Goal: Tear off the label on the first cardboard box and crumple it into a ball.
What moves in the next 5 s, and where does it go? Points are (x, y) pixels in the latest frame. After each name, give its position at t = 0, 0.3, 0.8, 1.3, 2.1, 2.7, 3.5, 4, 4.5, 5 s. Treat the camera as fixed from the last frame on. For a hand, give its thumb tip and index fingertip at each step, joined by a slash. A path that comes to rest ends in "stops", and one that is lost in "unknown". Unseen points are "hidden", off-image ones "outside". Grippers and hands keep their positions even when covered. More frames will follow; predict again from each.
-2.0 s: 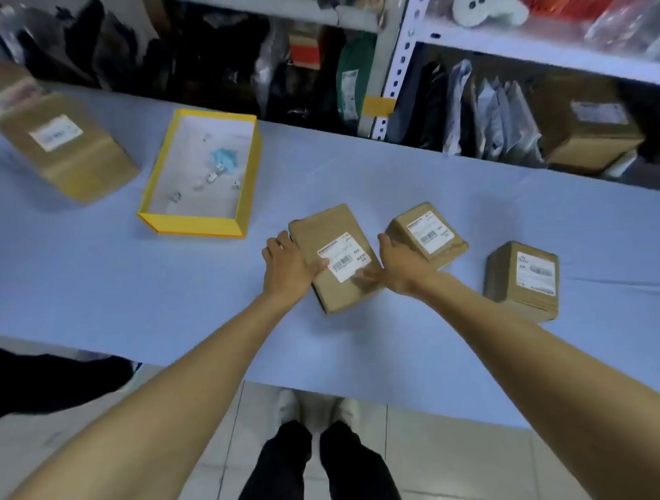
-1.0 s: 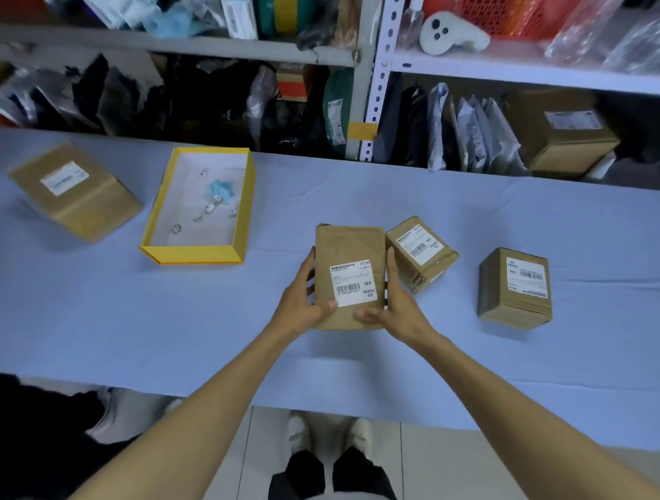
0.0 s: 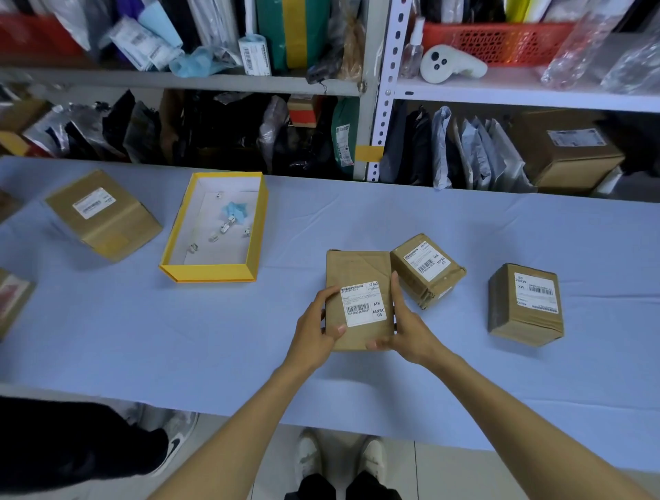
left hand: (342, 325)/(340, 289) (341, 329)/(346, 298) (341, 329)/(342, 289) (341, 328)/(339, 284) (346, 329)/(337, 284) (342, 289)/(340, 294) (349, 296)/(344, 295) (354, 304)/(348, 290) (353, 296)/(348, 299) (354, 295)/(351, 301)

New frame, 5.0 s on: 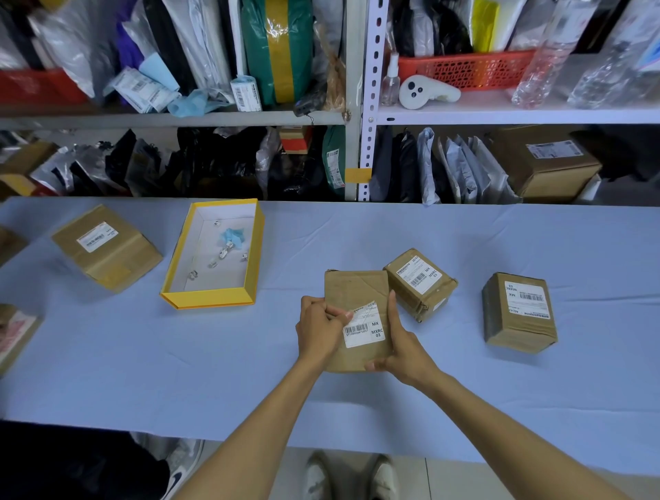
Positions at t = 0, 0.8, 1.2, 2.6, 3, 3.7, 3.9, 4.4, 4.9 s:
left hand: (349, 312)/(346, 317) (337, 302)/(332, 313) (324, 306)/(324, 313) (358, 321)/(355, 306) (359, 316)/(357, 313) (333, 310)/(340, 313) (313, 306)/(320, 304) (301, 305)/(290, 302) (305, 308)/(307, 303)

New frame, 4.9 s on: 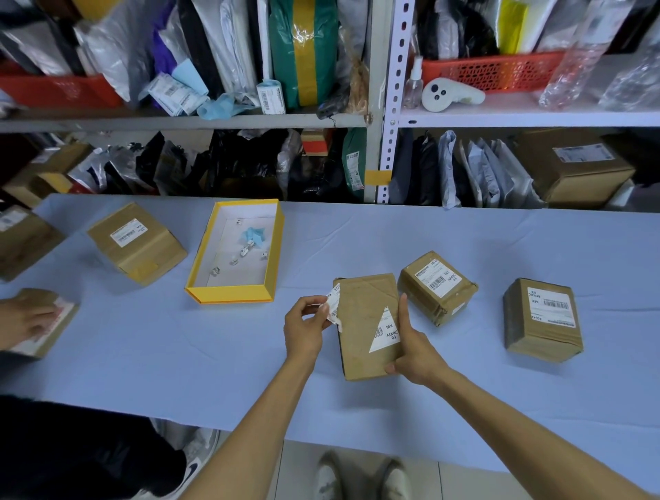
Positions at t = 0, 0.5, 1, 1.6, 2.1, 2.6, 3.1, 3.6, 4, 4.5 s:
left hand: (324, 306)/(325, 301) (314, 301)/(322, 296) (317, 305)/(328, 315) (328, 305)/(324, 331) (334, 321)/(325, 316) (327, 307)/(331, 303) (329, 304)/(335, 309) (317, 304)/(322, 303) (354, 309)/(350, 303) (381, 324)/(381, 310)
right hand: (390, 365)/(410, 290) (390, 365)/(409, 290) (390, 365)/(407, 290) (392, 367)/(405, 291) (391, 365)/(405, 291) (389, 364)/(404, 290) (390, 366)/(405, 291) (392, 366)/(403, 289) (392, 368)/(424, 292) (386, 370)/(406, 300)

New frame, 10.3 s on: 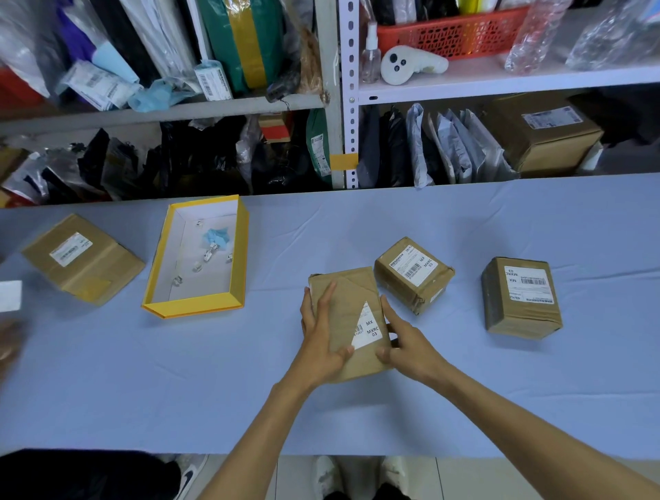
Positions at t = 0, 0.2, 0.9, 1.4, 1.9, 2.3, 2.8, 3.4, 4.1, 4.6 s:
left hand: (357, 347)/(335, 282) (352, 349)/(315, 286) (348, 351)/(337, 298) (335, 321)/(334, 313) (289, 310)/(293, 305) (302, 312)/(309, 307) (376, 336)/(373, 335) (367, 334)/(367, 344) (365, 329)/(339, 326) (367, 368)/(357, 349)
right hand: (380, 350)/(382, 293) (384, 335)/(374, 299) (371, 343)/(374, 305) (377, 344)/(367, 327) (378, 347)/(366, 336) (383, 343)/(372, 337) (379, 343)/(370, 341) (383, 351)/(381, 356) stops

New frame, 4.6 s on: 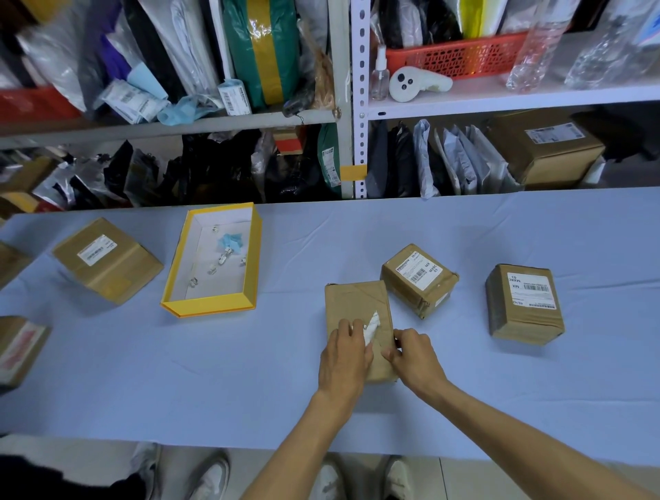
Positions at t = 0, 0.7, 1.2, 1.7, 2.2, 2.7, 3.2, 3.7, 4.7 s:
flat rectangular cardboard box: (360, 330) (361, 332) (361, 334) (360, 335) (363, 334) (359, 342) (364, 342) (366, 342) (370, 334)
white barcode shipping label: (369, 329) (369, 329) (368, 324) (369, 318) (376, 309) (325, 321) (332, 323) (337, 323) (341, 307)
left hand: (373, 366)/(364, 347) (363, 333)/(360, 340) (363, 321)/(357, 329) (371, 312)/(363, 322) (371, 307)/(368, 312) (315, 329)/(320, 333) (321, 328)/(325, 334) (325, 326)/(329, 333) (327, 304)/(326, 310)
right hand: (390, 350)/(385, 354) (388, 350)/(384, 350) (386, 352)/(383, 349) (387, 352)/(382, 349) (388, 353)/(387, 352) (385, 358)/(385, 323) (392, 318)/(396, 334) (377, 318)/(396, 329) (385, 301)/(390, 283)

